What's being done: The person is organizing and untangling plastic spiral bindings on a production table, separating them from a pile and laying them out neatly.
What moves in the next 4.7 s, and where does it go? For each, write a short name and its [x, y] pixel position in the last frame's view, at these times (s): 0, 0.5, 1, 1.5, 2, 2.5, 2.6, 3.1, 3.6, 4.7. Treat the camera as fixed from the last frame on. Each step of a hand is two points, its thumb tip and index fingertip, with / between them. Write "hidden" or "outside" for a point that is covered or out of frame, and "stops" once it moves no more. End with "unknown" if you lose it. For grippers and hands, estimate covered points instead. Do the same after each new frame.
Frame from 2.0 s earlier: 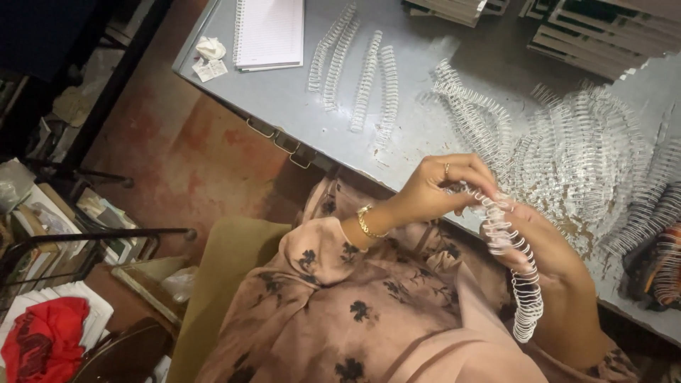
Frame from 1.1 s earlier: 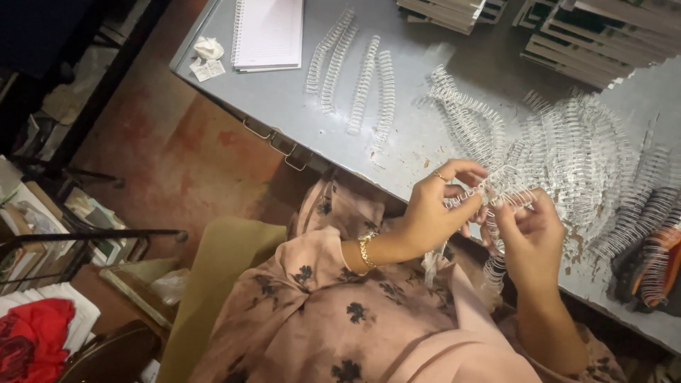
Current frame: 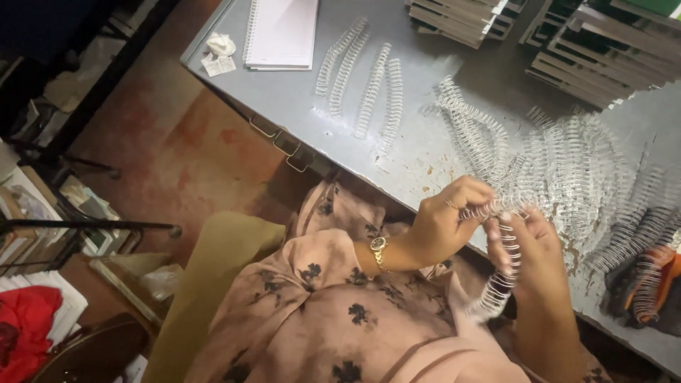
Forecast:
tangled white spiral bindings: [504, 218] [506, 233] [497, 256] [491, 257] [482, 258] [474, 251] [467, 253] [459, 251] [465, 251] [475, 247]
left hand: [486, 209]/[483, 201] [488, 221]/[496, 217] [455, 225]/[496, 240] [477, 234]/[492, 243] [463, 245]/[476, 245] [457, 237]/[472, 233] [454, 245]/[463, 235] [450, 249]/[456, 239] [460, 235]/[452, 235] [467, 252]/[463, 252]
right hand: [501, 214]/[500, 216] [509, 230]/[498, 238] [491, 238]/[478, 235] [490, 244]/[490, 222] [490, 258]/[498, 256] [484, 246]/[493, 242] [478, 247]/[485, 241] [471, 253]/[474, 248] [477, 261]/[485, 259] [485, 253]/[493, 258]

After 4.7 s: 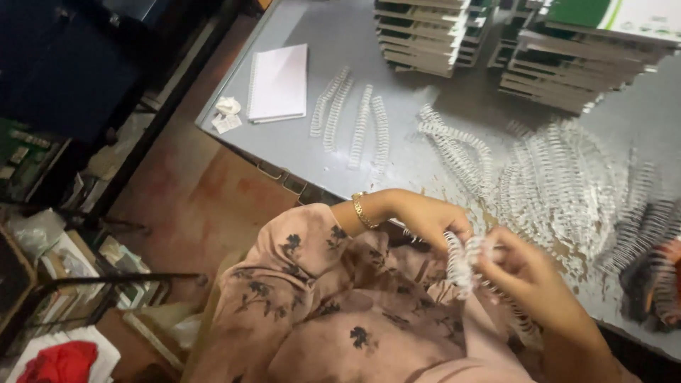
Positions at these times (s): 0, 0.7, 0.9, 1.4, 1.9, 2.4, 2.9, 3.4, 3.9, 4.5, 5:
tangled white spiral bindings: [464, 257] [498, 235] [498, 222] [504, 207] [503, 207] [504, 208] [509, 211] [507, 216] [501, 214] [501, 221] [495, 224]
left hand: [457, 264]/[453, 264] [491, 236]/[494, 207] [490, 222]/[495, 198] [487, 210]/[487, 197] [489, 215]/[488, 204] [491, 220]/[492, 211] [486, 228]/[488, 215] [477, 227]/[489, 213] [492, 237]/[493, 214] [469, 218]/[482, 219] [479, 229]/[474, 220]
right hand: [474, 263]/[482, 267] [490, 226]/[490, 240] [497, 222]/[489, 235] [503, 213]/[511, 218] [502, 218]/[520, 229] [506, 218]/[523, 230] [504, 219]/[524, 228] [502, 228]/[515, 236] [501, 229]/[512, 238] [504, 233]/[514, 240] [500, 237]/[511, 241]

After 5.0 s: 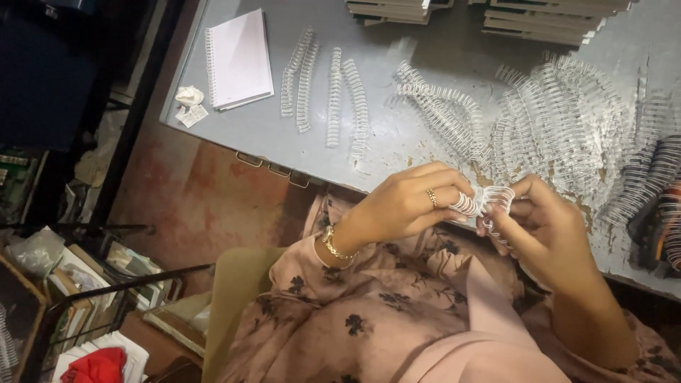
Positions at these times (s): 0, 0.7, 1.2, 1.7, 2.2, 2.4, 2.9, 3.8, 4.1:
tangled white spiral bindings: [483, 203] [490, 209] [472, 216] [473, 213] [471, 221] [469, 220] [547, 218] [621, 205] [612, 209]
left hand: [464, 215]/[458, 204] [473, 234]/[465, 184] [470, 223]/[471, 204] [465, 218]/[462, 201] [453, 217]/[459, 209] [452, 222]/[455, 218] [487, 147]/[509, 117] [525, 110]/[614, 82] [560, 119]/[614, 101]
right hand: [491, 213]/[502, 217] [490, 202]/[483, 199] [471, 206]/[478, 202] [470, 203]/[469, 198] [460, 205]/[452, 205] [456, 207]/[435, 199] [537, 204]/[530, 221] [610, 204]/[606, 223] [609, 204]/[598, 191]

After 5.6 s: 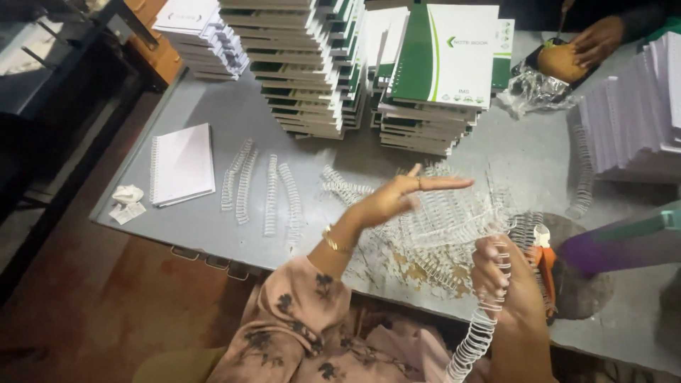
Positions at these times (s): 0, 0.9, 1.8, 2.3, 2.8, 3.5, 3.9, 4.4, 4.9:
tangled white spiral bindings: [494, 239] [457, 266] [442, 283] [432, 289] [437, 289] [456, 312] [475, 306] [463, 308] [462, 308]
left hand: [421, 199]/[471, 187] [447, 264]/[448, 260] [422, 281]/[427, 289] [418, 285]/[418, 291] [418, 291]/[427, 290] [443, 209]/[454, 194] [450, 209]/[463, 192] [445, 218]/[456, 209] [444, 219]/[454, 211]
right hand: [491, 235]/[493, 258] [453, 256]/[455, 255] [441, 281]/[446, 280] [432, 280]/[439, 283] [435, 283]/[441, 283] [448, 292]/[451, 290] [474, 281]/[461, 293] [449, 278]/[457, 292] [450, 282]/[458, 287]

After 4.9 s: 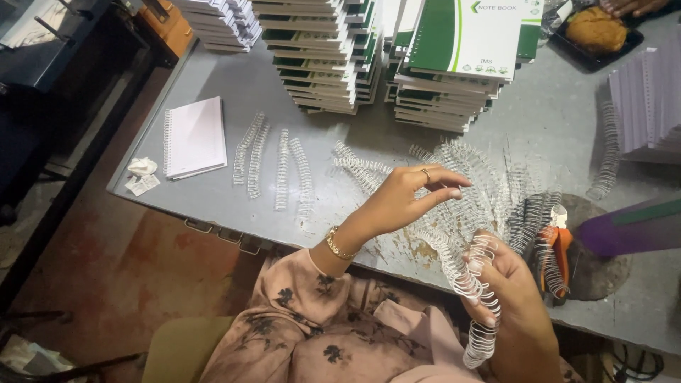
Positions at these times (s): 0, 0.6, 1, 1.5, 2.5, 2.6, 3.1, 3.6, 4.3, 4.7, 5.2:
tangled white spiral bindings: [472, 283] [474, 284] [478, 277] [462, 236] [454, 248] [453, 240] [450, 224] [443, 225] [440, 254] [441, 239] [436, 226]
left hand: [458, 194]/[469, 186] [457, 194]/[469, 187] [453, 206]/[465, 199] [444, 241]/[454, 221] [439, 249]/[444, 239] [440, 242]/[443, 235] [440, 221]/[439, 215] [431, 216]/[443, 223] [428, 250]/[446, 254] [437, 224]/[445, 231] [426, 219]/[436, 224]
right hand: [461, 258]/[469, 263] [466, 260]/[465, 267] [479, 256]/[470, 259] [464, 234]/[466, 237] [452, 238]/[448, 240] [450, 235]/[441, 237] [453, 223]/[463, 202] [450, 224]/[457, 215] [453, 268]/[454, 264] [433, 241]/[451, 227] [445, 228]/[449, 223]

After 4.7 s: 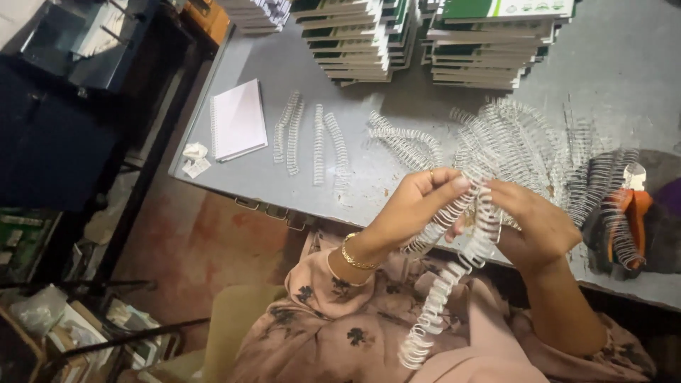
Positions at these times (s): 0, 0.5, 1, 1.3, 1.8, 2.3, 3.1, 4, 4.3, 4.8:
tangled white spiral bindings: [475, 202] [472, 190] [461, 192] [463, 190] [464, 186] [461, 190] [447, 205] [439, 200] stops
left hand: [469, 186]/[480, 193] [458, 182]/[471, 188] [447, 184]/[454, 189] [446, 184]/[458, 185] [446, 178]/[457, 182] [448, 178]/[457, 178] [449, 186]/[449, 192] [443, 178]/[448, 184] stops
right hand: [467, 205]/[487, 189] [483, 192]/[489, 187] [475, 195]/[479, 191] [477, 197]/[482, 191] [473, 203]/[477, 194] [472, 203]/[468, 196] [460, 208]/[454, 207] [450, 203]/[450, 208] [454, 198]/[450, 203] [457, 202]/[448, 203]

